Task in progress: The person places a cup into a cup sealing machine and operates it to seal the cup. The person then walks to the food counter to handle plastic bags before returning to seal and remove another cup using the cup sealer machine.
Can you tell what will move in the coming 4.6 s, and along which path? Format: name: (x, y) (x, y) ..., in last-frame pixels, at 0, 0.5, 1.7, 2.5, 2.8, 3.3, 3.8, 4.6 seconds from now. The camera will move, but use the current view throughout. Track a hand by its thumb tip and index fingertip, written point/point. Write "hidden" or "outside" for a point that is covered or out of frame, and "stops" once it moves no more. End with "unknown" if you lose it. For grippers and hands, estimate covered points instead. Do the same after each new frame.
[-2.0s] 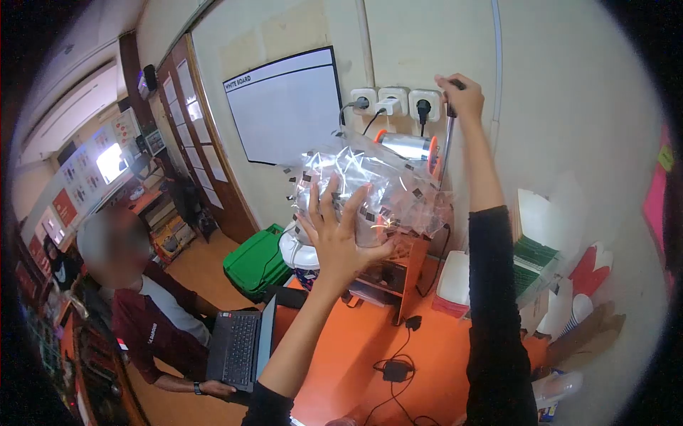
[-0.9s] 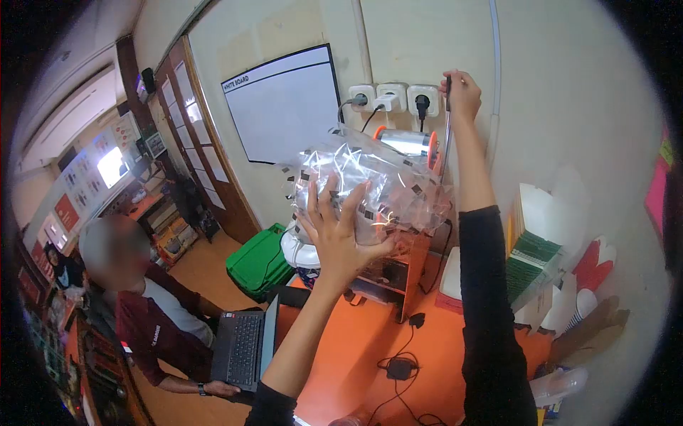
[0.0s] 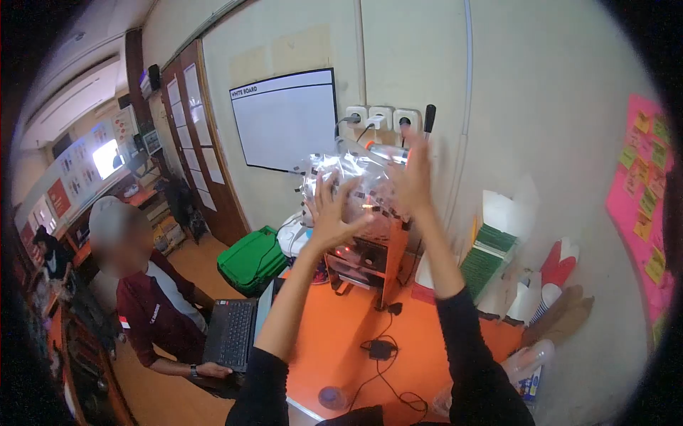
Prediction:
sliding metal cup tray: (355, 277) (355, 277) (354, 280) (345, 295) (343, 302) (341, 303) (342, 303) (331, 306)
left hand: (370, 219)/(354, 182) (323, 217)/(320, 199) (343, 278)/(350, 279) (327, 309)/(334, 312) (323, 319)/(331, 321) (321, 320)/(328, 321) (320, 322)/(317, 321) (310, 297)/(322, 285)
right hand: (390, 150)/(405, 132) (340, 201)/(343, 181) (333, 220)/(310, 188) (335, 194)/(343, 167) (335, 192)/(338, 149) (320, 218)/(312, 175) (339, 245)/(324, 207) (332, 309)/(339, 280)

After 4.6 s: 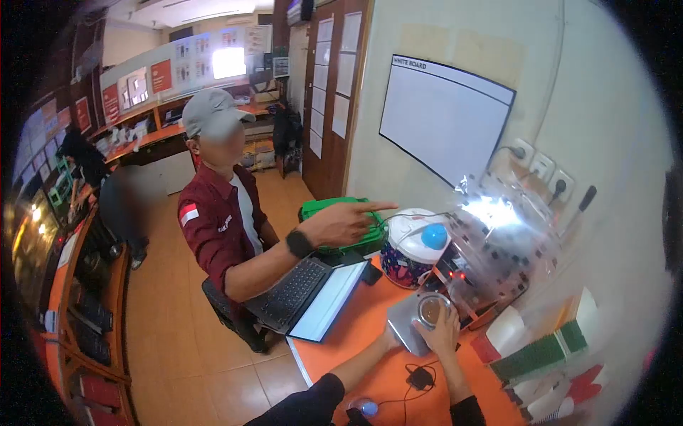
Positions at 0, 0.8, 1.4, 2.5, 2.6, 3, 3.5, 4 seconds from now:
sliding metal cup tray: (414, 322) (414, 322) (422, 321) (443, 302) (444, 304) (455, 307) stops
clear plastic cup of yellow drink: (432, 310) (441, 304) (465, 344) (474, 415) (472, 417) (474, 419) (466, 415) (467, 415)
left hand: (402, 303)/(417, 296) (404, 310)/(419, 305) (387, 327)/(398, 336) (439, 300)/(446, 303) (439, 299)/(443, 308) (461, 338)/(455, 337) (464, 412)/(457, 411) (461, 423)/(457, 417)
right hand: (415, 325)/(439, 302) (429, 307)/(459, 292) (450, 347)/(491, 330) (463, 420)/(485, 403) (464, 422)/(482, 408) outside/(492, 409) (471, 423)/(484, 416) (471, 425)/(482, 420)

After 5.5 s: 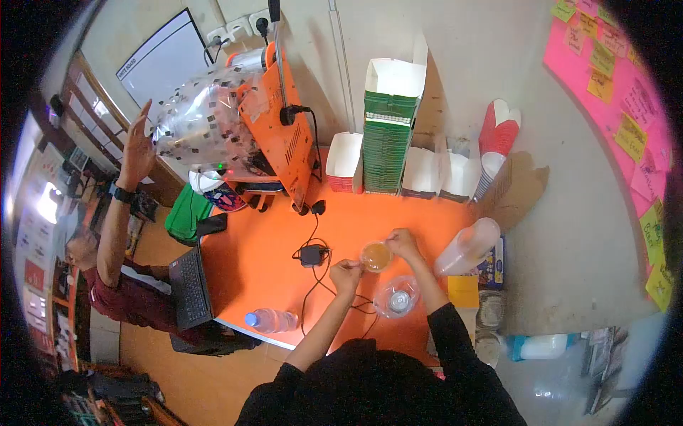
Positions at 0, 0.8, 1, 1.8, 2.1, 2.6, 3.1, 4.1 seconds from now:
left hand: (360, 264)/(359, 265) (362, 253)/(361, 249) (360, 253)/(360, 247) (362, 252)/(363, 245) (361, 253)/(359, 251) (362, 253)/(362, 249) (370, 247)/(371, 243) (370, 250)/(370, 243)

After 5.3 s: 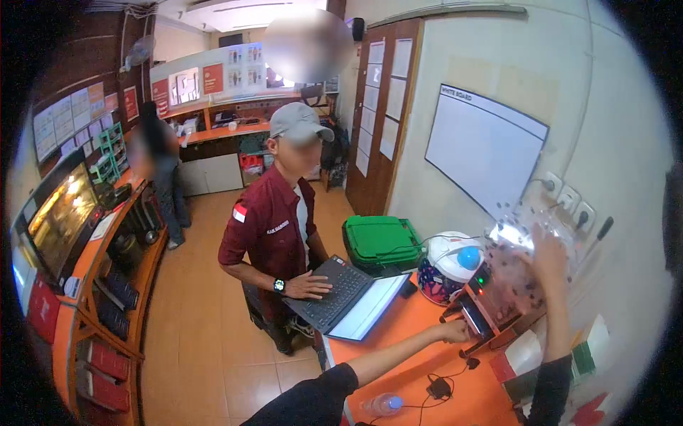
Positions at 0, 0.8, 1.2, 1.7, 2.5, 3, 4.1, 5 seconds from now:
sliding metal cup tray: (474, 321) (474, 321) (474, 321) (474, 321) (474, 321) (474, 319) (448, 332) (448, 332)
left hand: (467, 338)/(462, 340) (455, 346)/(446, 348) (456, 340)/(451, 344) (466, 330)/(465, 326) (485, 290)/(486, 297) (469, 317)/(469, 318) (520, 310)/(536, 260) (526, 303)/(555, 262)
right hand: (516, 256)/(539, 222) (530, 238)/(544, 235) (512, 268)/(530, 223) (523, 260)/(540, 222) (530, 252)/(541, 227) (531, 255)/(537, 232) (532, 253)/(537, 245) outside/(481, 425)

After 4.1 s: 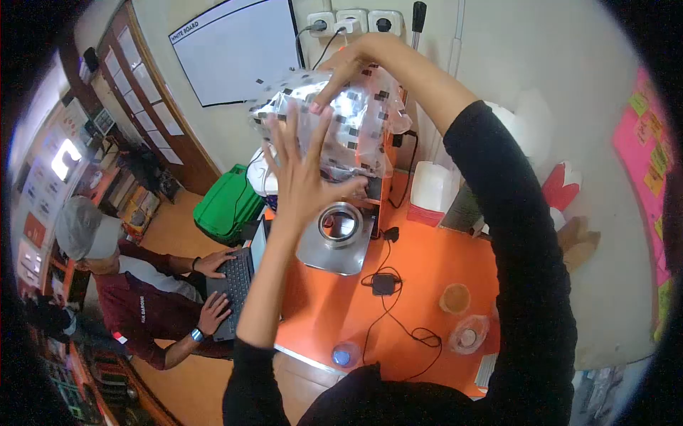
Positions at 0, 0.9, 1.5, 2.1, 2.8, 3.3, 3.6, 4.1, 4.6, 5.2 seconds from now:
sliding metal cup tray: (336, 239) (336, 239) (336, 239) (336, 239) (336, 239) (336, 234) (342, 216) (346, 206) stops
clear plastic cup of yellow drink: (455, 298) (454, 299) (364, 252) (317, 229) (327, 222) (327, 222) (327, 222) hidden hidden hidden
left hand: (361, 184)/(324, 118) (364, 168)/(355, 98) (362, 160)/(346, 96) (345, 125)/(341, 94) (347, 126)/(341, 96) (351, 130)/(343, 96) (351, 130)/(343, 95) (352, 132)/(345, 96) (357, 137)/(346, 94) (361, 141)/(347, 96)
right hand: (324, 109)/(336, 92) (442, 312)/(456, 282) (371, 261)/(373, 225) (327, 230)/(329, 192) (324, 261)/(337, 246) (329, 258)/(327, 255) (339, 228)/(335, 227) (349, 207)/(341, 209) (382, 217)/(381, 214) outside/(396, 19)

